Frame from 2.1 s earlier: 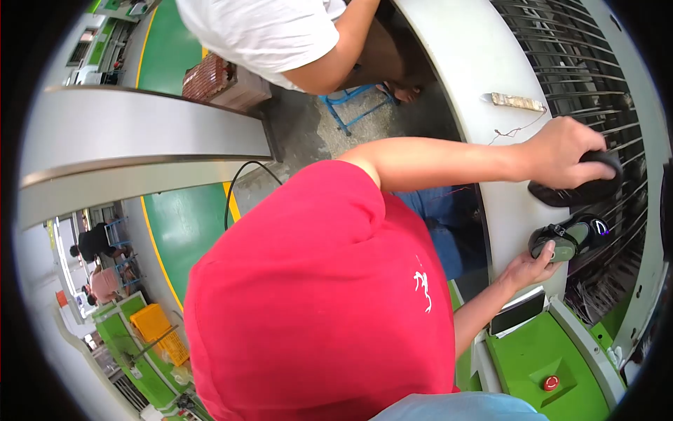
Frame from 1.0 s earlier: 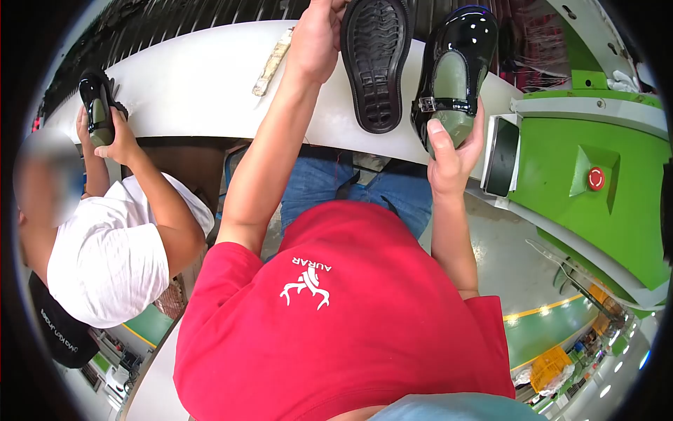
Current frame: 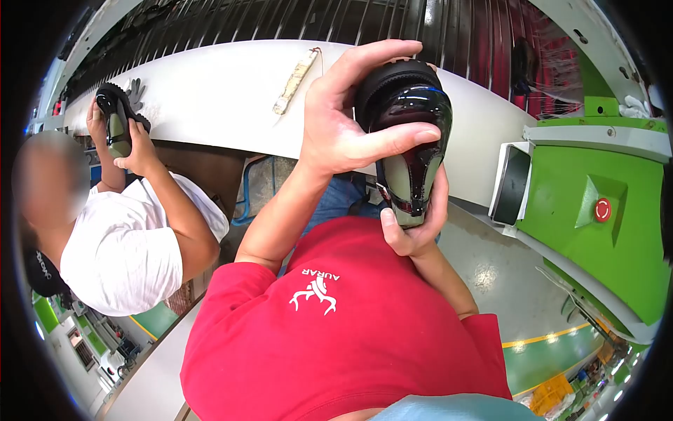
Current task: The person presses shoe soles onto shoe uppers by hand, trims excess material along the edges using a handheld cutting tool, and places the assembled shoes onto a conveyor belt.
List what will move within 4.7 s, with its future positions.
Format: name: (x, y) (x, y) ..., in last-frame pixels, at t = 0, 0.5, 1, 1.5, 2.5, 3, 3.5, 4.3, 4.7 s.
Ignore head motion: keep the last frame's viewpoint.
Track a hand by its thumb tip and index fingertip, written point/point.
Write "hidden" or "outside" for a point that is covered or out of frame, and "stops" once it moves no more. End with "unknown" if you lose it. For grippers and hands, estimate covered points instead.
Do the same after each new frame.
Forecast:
black rubber shoe sole: (385, 76) (392, 76) (391, 80) (386, 84) (416, 86) (454, 107) (437, 107) (359, 152) (363, 163)
glossy black shoe upper on green last: (411, 145) (406, 147) (406, 155) (402, 159) (428, 157) (462, 160) (451, 163) (343, 207) (346, 216)
left hand: (431, 136)/(412, 45) (428, 122)/(415, 50) (426, 123)/(414, 54) (422, 127)/(411, 61) (446, 131)/(435, 73) (428, 148)/(427, 105) (412, 137)/(414, 115) (296, 145)/(313, 111) (309, 157)/(323, 119)
right hand: (387, 214)/(428, 151) (390, 213)/(430, 147) (387, 216)/(425, 152) (384, 217)/(422, 154) (411, 199)/(437, 148) (473, 194)/(468, 154) (460, 191)/(459, 156) (360, 208)/(391, 139) (368, 181)/(366, 165)

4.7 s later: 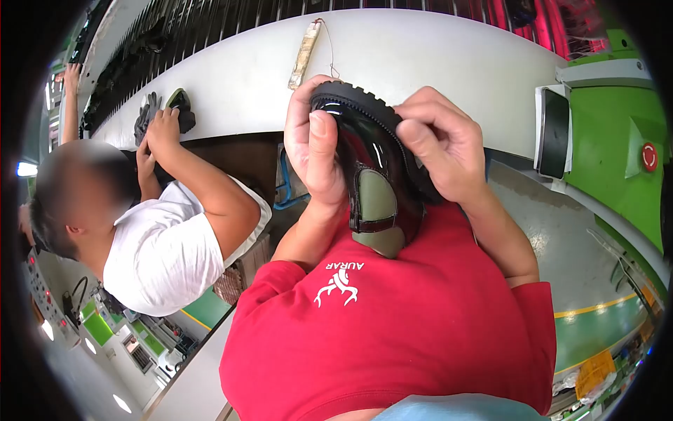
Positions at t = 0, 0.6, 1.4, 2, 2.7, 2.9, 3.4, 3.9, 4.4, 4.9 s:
black rubber shoe sole: (383, 114) (404, 81) (468, 26) (489, 35) (522, 67) (517, 87) (419, 133) (404, 137) (423, 120) (437, 119)
glossy black shoe upper on green last: (373, 174) (385, 127) (415, 44) (441, 40) (490, 70) (481, 93) (411, 104) (403, 107) (411, 99) (425, 95)
left hand: (319, 114)/(332, 78) (293, 47)/(350, 42) (435, 63)/(398, 2) (459, 51)/(410, 15) (488, 107)/(460, 40) (481, 138)/(467, 60) (370, 131)/(395, 105) (416, 147)/(392, 93) (410, 138)/(393, 96) (412, 127)/(410, 75)
right hand: (392, 133)/(388, 117) (432, 202)/(464, 104) (517, 8)/outside (516, 5)/outside (546, 55)/(503, 25) (538, 83)/(499, 45) (436, 143)/(429, 92) (428, 145)/(416, 115) (449, 120)/(441, 74) (440, 123)/(453, 77)

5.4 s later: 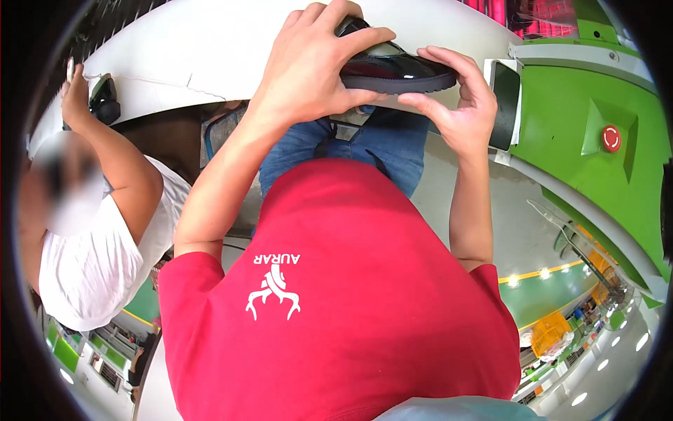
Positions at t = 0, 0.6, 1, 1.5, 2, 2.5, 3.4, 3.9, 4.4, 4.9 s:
black rubber shoe sole: (397, 83) (359, 5) (353, 43) (336, 28) (325, 24) (334, 29) (346, 46) (355, 63) (345, 64) (388, 84)
glossy black shoe upper on green last: (387, 59) (374, 33) (365, 18) (359, 8) (355, 5) (350, 9) (359, 22) (372, 36) (360, 38) (403, 52)
left hand: (375, 78)/(391, 30) (375, 55)/outside (332, 48)/outside (338, 40)/outside (331, 36)/outside (335, 40)/outside (328, 51)/(328, 16) (315, 52)/(323, 16) (302, 49)/(305, 14) (374, 105)/(422, 7)
right hand: (403, 96)/(432, 47) (363, 137)/(416, 11) (387, 69)/(418, 0) (362, 59)/(370, 25) (351, 39)/(353, 24) (361, 42)/(367, 20) (350, 58)/outside (367, 92)/(423, 6) (359, 103)/(419, 11) (363, 99)/outside

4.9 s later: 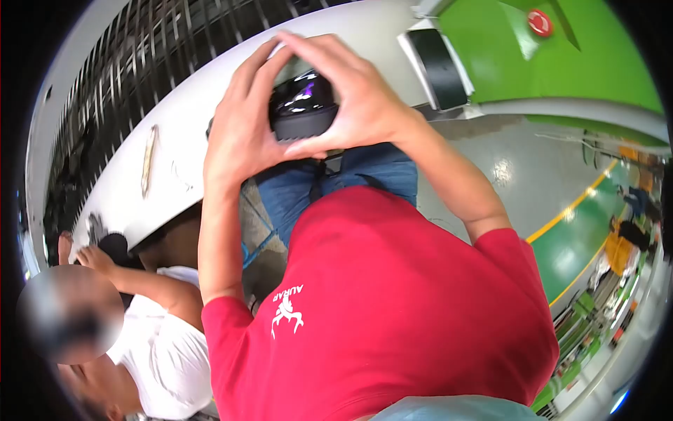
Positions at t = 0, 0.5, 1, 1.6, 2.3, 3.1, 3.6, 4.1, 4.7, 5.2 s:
black rubber shoe sole: (305, 124) (295, 117) (206, 123) hidden hidden hidden hidden hidden hidden hidden
glossy black shoe upper on green last: (300, 93) (287, 87) (183, 98) hidden hidden hidden hidden hidden hidden hidden
black rubber shoe sole: hidden hidden hidden hidden hidden hidden hidden (296, 30) (301, 72) (273, 80)
left hand: (314, 142)/(290, 47) (302, 125)/(286, 46) (219, 134)/(165, 68) unknown
right hand: (295, 146)/(280, 36) (276, 123)/(275, 29) (302, 99)/(321, 30) (306, 96)/(305, 82) (307, 103)/(311, 100) (309, 93)/(313, 90) (323, 73)/(318, 68) (309, 29)/(316, 3) (329, 24)/(315, 42) outside

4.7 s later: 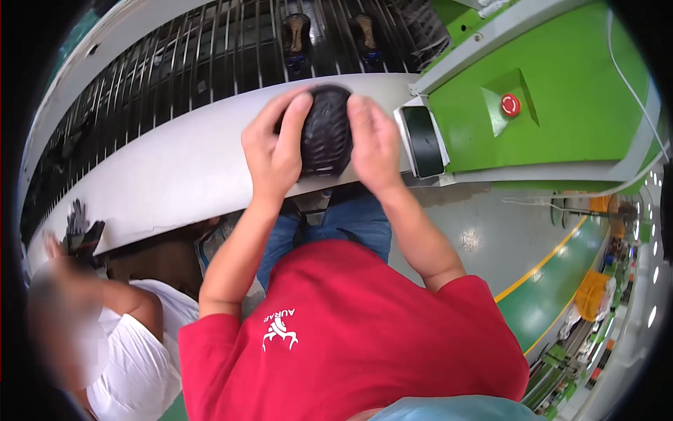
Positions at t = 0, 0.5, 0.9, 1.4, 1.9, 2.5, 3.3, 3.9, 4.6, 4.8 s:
black rubber shoe sole: (324, 132) (285, 132) (286, 132) (285, 132) (284, 117) (283, 128) (271, 118) (273, 112) stops
glossy black shoe upper on green last: (366, 38) (361, 30) (369, 34) (366, 86) (354, 128) (344, 144) (319, 162) (312, 161) stops
left hand: (304, 98)/(307, 86) (258, 86)/(258, 85) (260, 86)/(257, 86) (266, 90)/(259, 85) (264, 81)/(264, 69) (240, 83)/(265, 75) (312, 139)/(281, 86) (311, 134)/(280, 85) (313, 136)/(284, 92) (319, 137)/(283, 89)
right hand: (353, 99)/(336, 110) (346, 49)/(380, 28) (361, 35)/(381, 31) (346, 111)/(355, 87) (331, 171)/(365, 128) (322, 199)/(354, 148) (307, 217)/(330, 162) stops

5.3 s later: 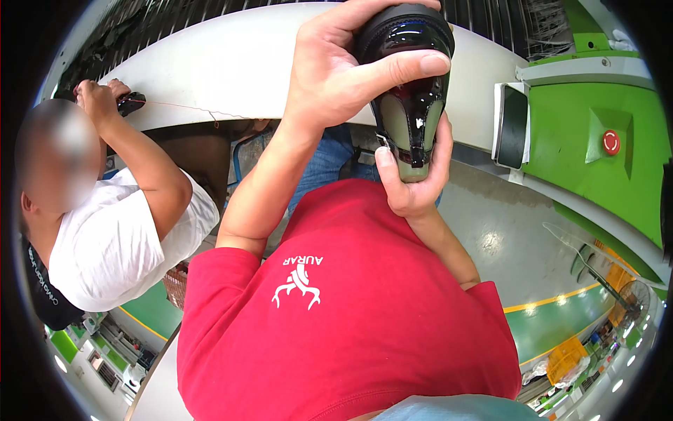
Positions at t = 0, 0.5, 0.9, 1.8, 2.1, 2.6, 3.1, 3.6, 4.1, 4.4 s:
black rubber shoe sole: (397, 19) (426, 20) (463, 44) (414, 39) (357, 4) (340, 92) (355, 110) (362, 82) (488, 74) (450, 51)
glossy black shoe upper on green last: (408, 100) (441, 98) (478, 103) (450, 81) (375, 83) (329, 158) (340, 169) (347, 152) (436, 85) (389, 65)
left hand: (442, 60)/(427, 7) (462, 72)/outside (440, 90)/(439, 36) (395, 61)/(401, 37) (358, 42)/outside (275, 96)/(293, 69) (288, 97)/(320, 89) (302, 68)/(330, 68) (349, 81)/(325, 45) (404, 106)/(382, 30)
right hand: (381, 152)/(431, 103) (414, 149)/(452, 98) (480, 146)/(465, 107) (447, 128)/(454, 93) (367, 138)/(417, 73) (356, 107)/(362, 89) (362, 107)/(365, 111) (366, 120)/(368, 74) (460, 116)/(498, 32) (469, 51)/(427, 7)

